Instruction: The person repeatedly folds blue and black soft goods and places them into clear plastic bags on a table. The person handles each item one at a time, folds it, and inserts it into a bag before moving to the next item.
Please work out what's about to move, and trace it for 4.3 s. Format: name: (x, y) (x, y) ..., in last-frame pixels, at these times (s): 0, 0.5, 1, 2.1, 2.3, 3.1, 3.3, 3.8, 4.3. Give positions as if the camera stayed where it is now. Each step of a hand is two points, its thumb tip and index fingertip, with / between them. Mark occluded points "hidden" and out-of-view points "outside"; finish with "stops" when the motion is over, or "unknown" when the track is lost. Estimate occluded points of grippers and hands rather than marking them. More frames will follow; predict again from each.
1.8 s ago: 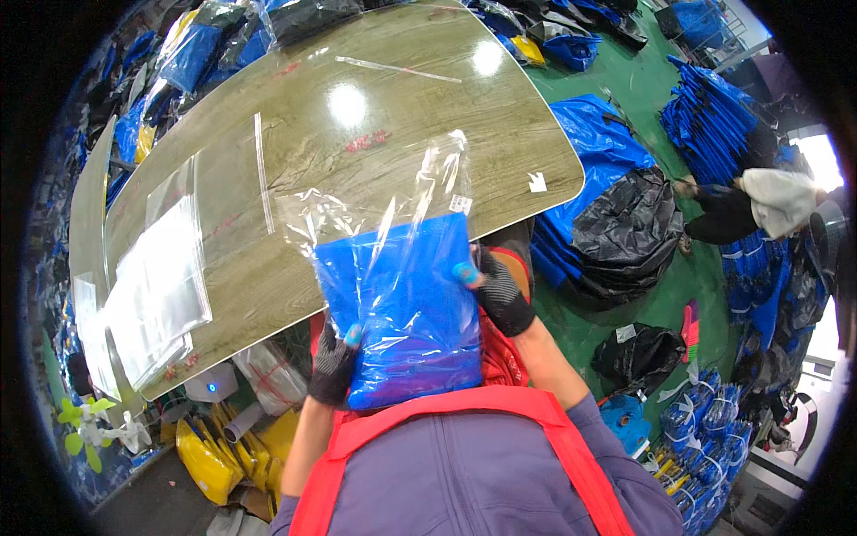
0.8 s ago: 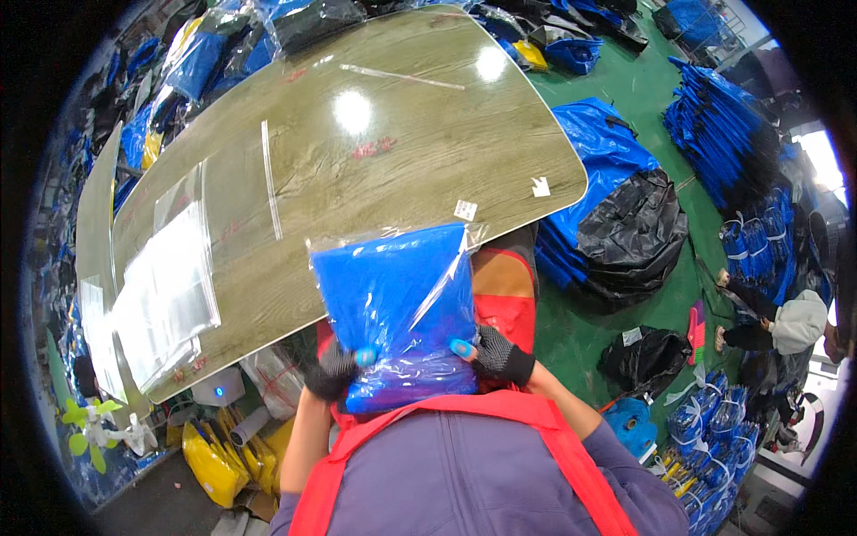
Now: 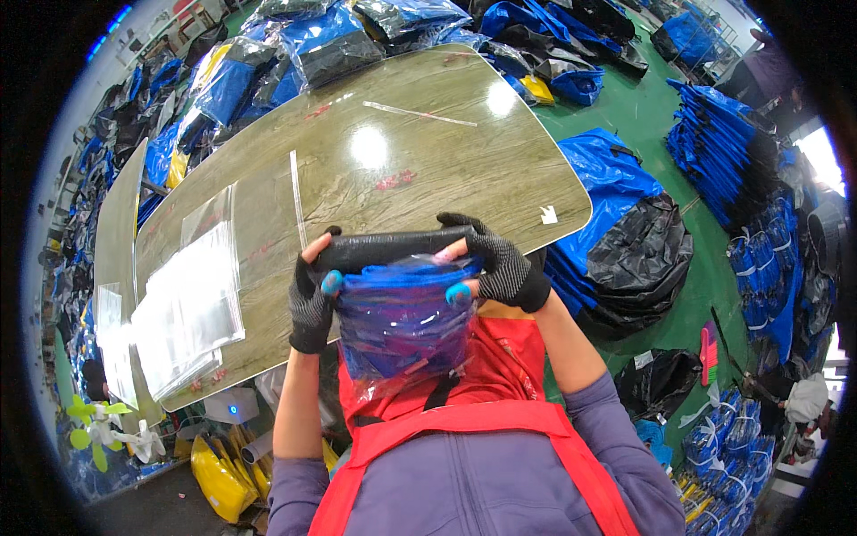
folded blue and black cover: (399, 297) (394, 289) (439, 266) (429, 309) (419, 300) (415, 310) (415, 312) (410, 302) (408, 304)
clear plastic bag: (402, 319) (394, 289) (438, 245) (425, 287) (418, 286) (412, 282) (411, 288) (407, 282) (406, 281)
thin clear peel-off strip: hidden hidden hidden hidden hidden hidden hidden (370, 193) (440, 104)
left hand: (340, 285)/(324, 238) (318, 232)/(323, 226) (356, 123)/(358, 99) (355, 228)/(356, 241) (349, 223)/(349, 240) (309, 218)/(333, 209) (314, 215)/(335, 205) (322, 214)/(343, 206) (318, 216)/(335, 210)
right hand: (455, 298)/(443, 261) (455, 209)/(462, 204) (389, 165)/(391, 159) (459, 192)/(461, 194) (443, 226)/(435, 214) (458, 144)/(460, 132) (364, 206)/(349, 199) (391, 142)/(376, 133) (404, 101)/(395, 95)

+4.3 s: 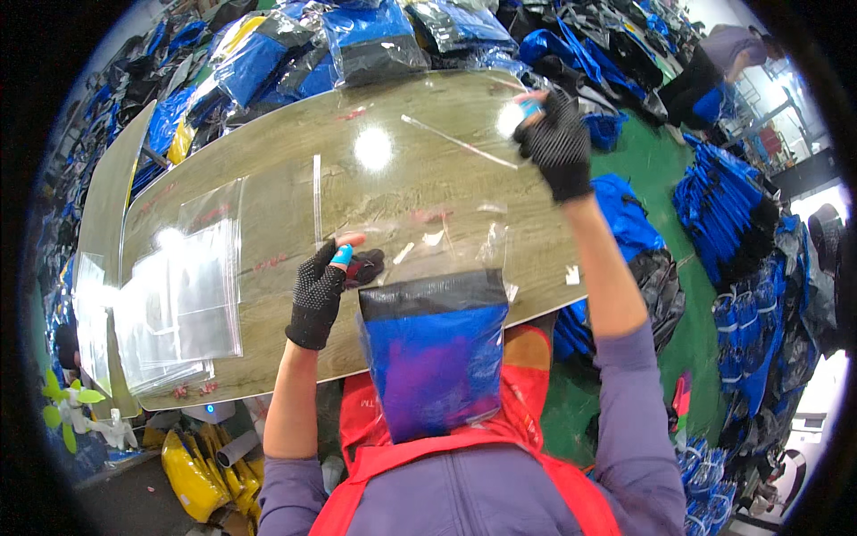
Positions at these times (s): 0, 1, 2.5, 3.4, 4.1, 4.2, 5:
thin clear peel-off strip: (506, 154) hidden hidden (527, 253) stops
left hand: (348, 245)/(365, 240) (321, 245)/(339, 237) (517, 297)/(549, 276) (520, 331)/(536, 320) (495, 322)/(503, 303) (495, 322)/(499, 302) (482, 281)/(492, 249)
right hand: (471, 142)/(460, 130) (506, 218)/(485, 214) (564, 275)/(548, 235) (554, 314)/(519, 255) (512, 306)/(519, 284) (511, 305)/(517, 286) (488, 319)/(491, 294)

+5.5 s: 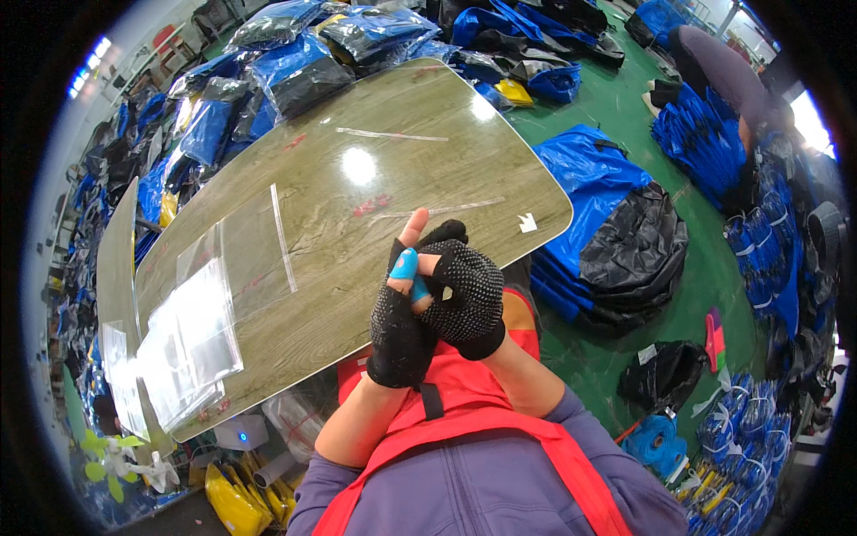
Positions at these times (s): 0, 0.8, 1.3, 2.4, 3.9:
left hand: (396, 253)/(418, 215) (396, 269)/(420, 223) (429, 289)/(427, 253) (439, 267)/(428, 245) (456, 284)/(459, 272)
right hand: (406, 296)/(408, 262) (406, 299)/(407, 270) (444, 287)/(424, 235) (429, 315)/(436, 227) (479, 282)/(481, 257)

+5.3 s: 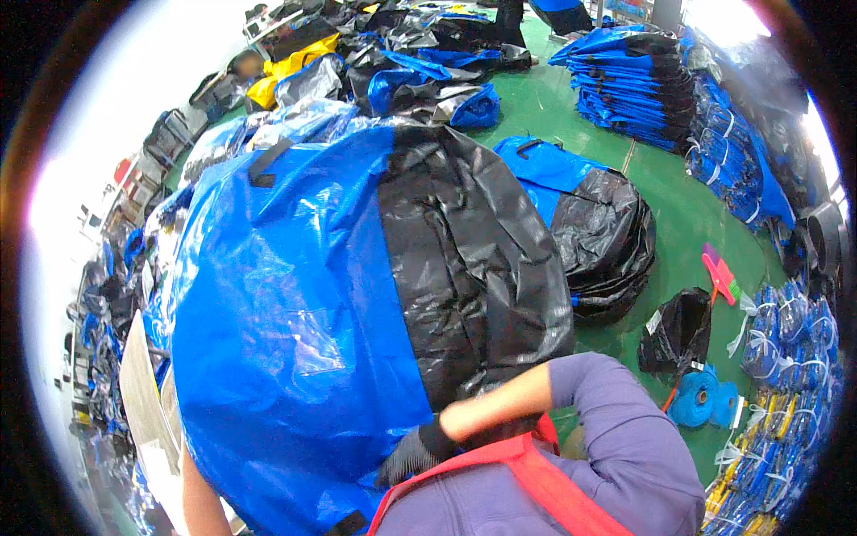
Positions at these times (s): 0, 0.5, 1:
large round blue and black cover: (368, 315) (329, 330) (342, 324)
left hand: (195, 414)/(203, 406) (229, 393)/(222, 386) (241, 440)/(253, 433)
right hand: (420, 493)/(386, 495) (476, 185)/(486, 179) (457, 242)/(483, 217)

